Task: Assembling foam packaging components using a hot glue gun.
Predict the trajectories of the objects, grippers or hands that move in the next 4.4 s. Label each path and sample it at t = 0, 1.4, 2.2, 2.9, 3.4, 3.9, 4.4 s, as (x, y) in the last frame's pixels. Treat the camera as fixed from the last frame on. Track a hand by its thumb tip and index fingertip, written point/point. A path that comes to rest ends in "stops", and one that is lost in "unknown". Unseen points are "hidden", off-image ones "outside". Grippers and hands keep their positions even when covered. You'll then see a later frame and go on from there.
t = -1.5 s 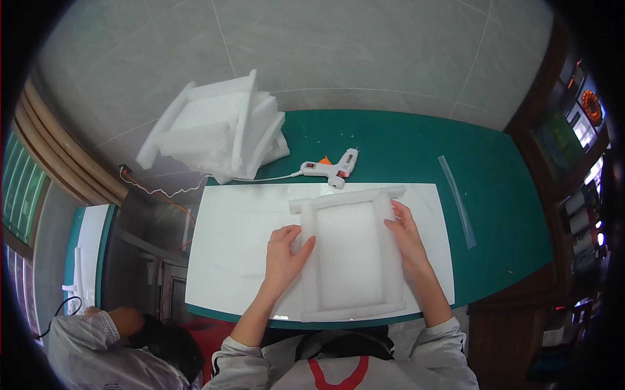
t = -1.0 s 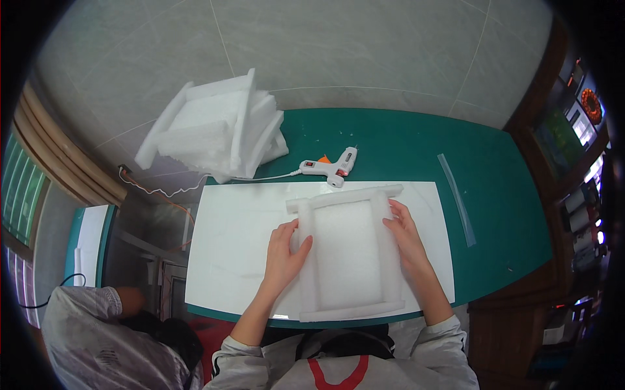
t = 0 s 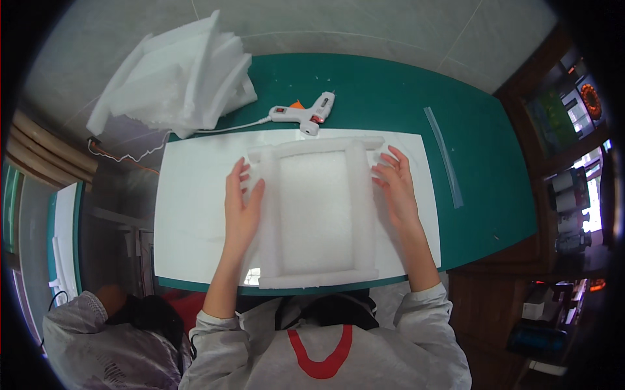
left hand: (261, 184)/(244, 161) (221, 176)/(219, 167) (227, 177)/(224, 167) (254, 185)/(246, 164) (254, 184)/(243, 158) (252, 182)/(244, 158) (281, 199)/(250, 163)
right hand: (380, 166)/(387, 148) (372, 202)/(363, 159) (375, 201)/(367, 174) (378, 189)/(373, 165) (384, 161)/(386, 143) (381, 162)/(385, 141) (394, 150)/(394, 135)

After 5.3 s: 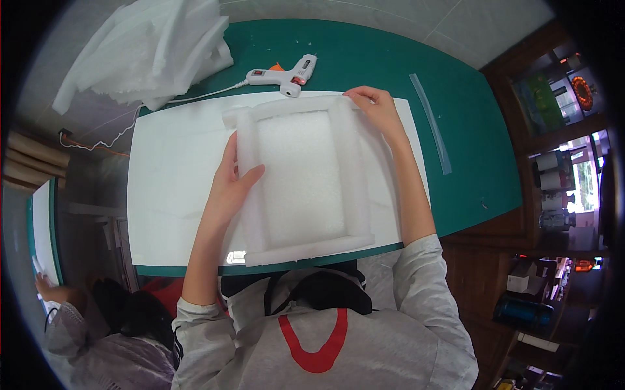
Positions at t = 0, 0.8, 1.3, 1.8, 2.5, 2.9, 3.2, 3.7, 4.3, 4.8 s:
right hand: (352, 97)/(348, 97) (361, 90)/(356, 93) (381, 84)/(374, 86) (315, 160)/(317, 157) (310, 168)/(308, 166) (307, 168)/(308, 169) (307, 164)/(316, 170) (306, 162)/(313, 169) (305, 166)/(307, 168) (304, 165)/(306, 167)

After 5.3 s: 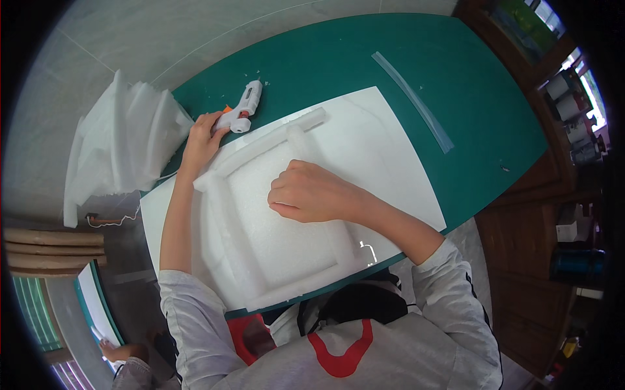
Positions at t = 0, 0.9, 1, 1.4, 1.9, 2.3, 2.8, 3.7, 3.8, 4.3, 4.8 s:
white hot glue gun: (237, 113) (192, 93) (206, 97) (237, 115) (241, 117) (236, 120) (227, 126) stops
left hand: (227, 129)/(223, 114) (193, 114)/(188, 112) (203, 114)/(196, 110) (225, 131)/(218, 116) (229, 134)/(223, 119) (211, 135)/(215, 125) (186, 191)/(181, 168) (222, 201)/(221, 181) (223, 201)/(220, 180) (215, 206)/(207, 182) (221, 204)/(212, 187)
right hand: (277, 204)/(291, 206) (278, 205)/(286, 205) (280, 204)/(286, 205) (279, 207)/(286, 206) (279, 204)/(291, 206) (282, 206)/(284, 204) (294, 155)/(288, 156) (313, 123)/(307, 124) (314, 123)/(308, 124) (312, 124)/(306, 126) (306, 134)/(300, 134)

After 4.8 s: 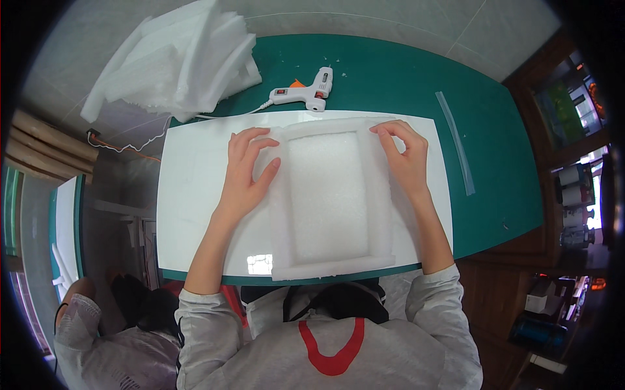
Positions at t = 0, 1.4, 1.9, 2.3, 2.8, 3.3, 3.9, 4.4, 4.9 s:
left hand: (275, 162)/(274, 142) (263, 155)/(260, 137) (259, 151)/(260, 149) (251, 149)/(248, 134) (251, 150)/(243, 128) (248, 146)/(234, 123) (251, 147)/(241, 124) (251, 148)/(242, 125) (253, 148)/(246, 126)
right hand: (382, 133)/(376, 131) (381, 134)/(376, 130) (396, 125)/(397, 133) (397, 126)/(396, 119) (398, 126)/(397, 118) (405, 119)/(401, 110) (384, 133)/(380, 123) (389, 124)/(390, 122) (383, 127)/(384, 127)

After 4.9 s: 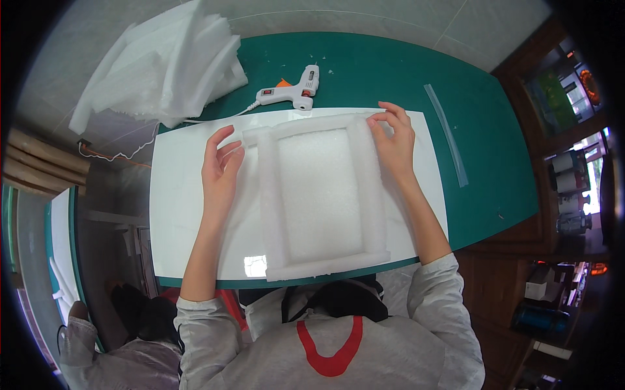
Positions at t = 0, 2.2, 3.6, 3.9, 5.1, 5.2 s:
right hand: (372, 122)/(373, 122) (407, 105)/(404, 105) (398, 119)/(398, 120) (413, 106)/(411, 114) (375, 140)/(399, 156) (374, 138)/(395, 154)

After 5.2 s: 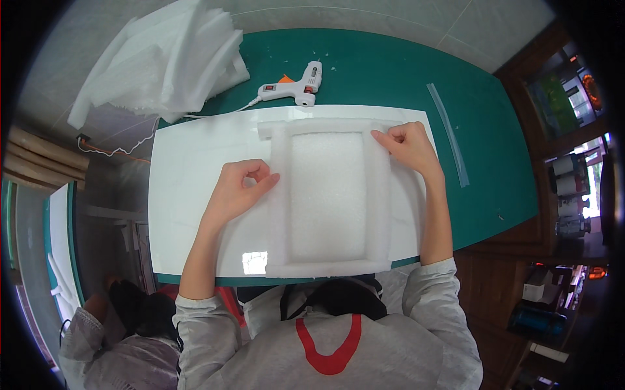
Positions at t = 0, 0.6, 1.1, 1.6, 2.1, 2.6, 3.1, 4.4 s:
left hand: (276, 177)/(264, 183) (270, 177)/(259, 182) (266, 170)/(260, 176) (262, 167)/(260, 149) (264, 170)/(263, 152) (268, 169)/(266, 153) (267, 168)/(267, 151) (264, 175)/(268, 154)
right hand: (376, 137)/(397, 153) (373, 134)/(381, 143) (369, 141)/(373, 139) (370, 142)/(372, 141) (375, 147)/(371, 140) (374, 150)/(370, 141) (374, 150)/(371, 141) (378, 158)/(370, 144)

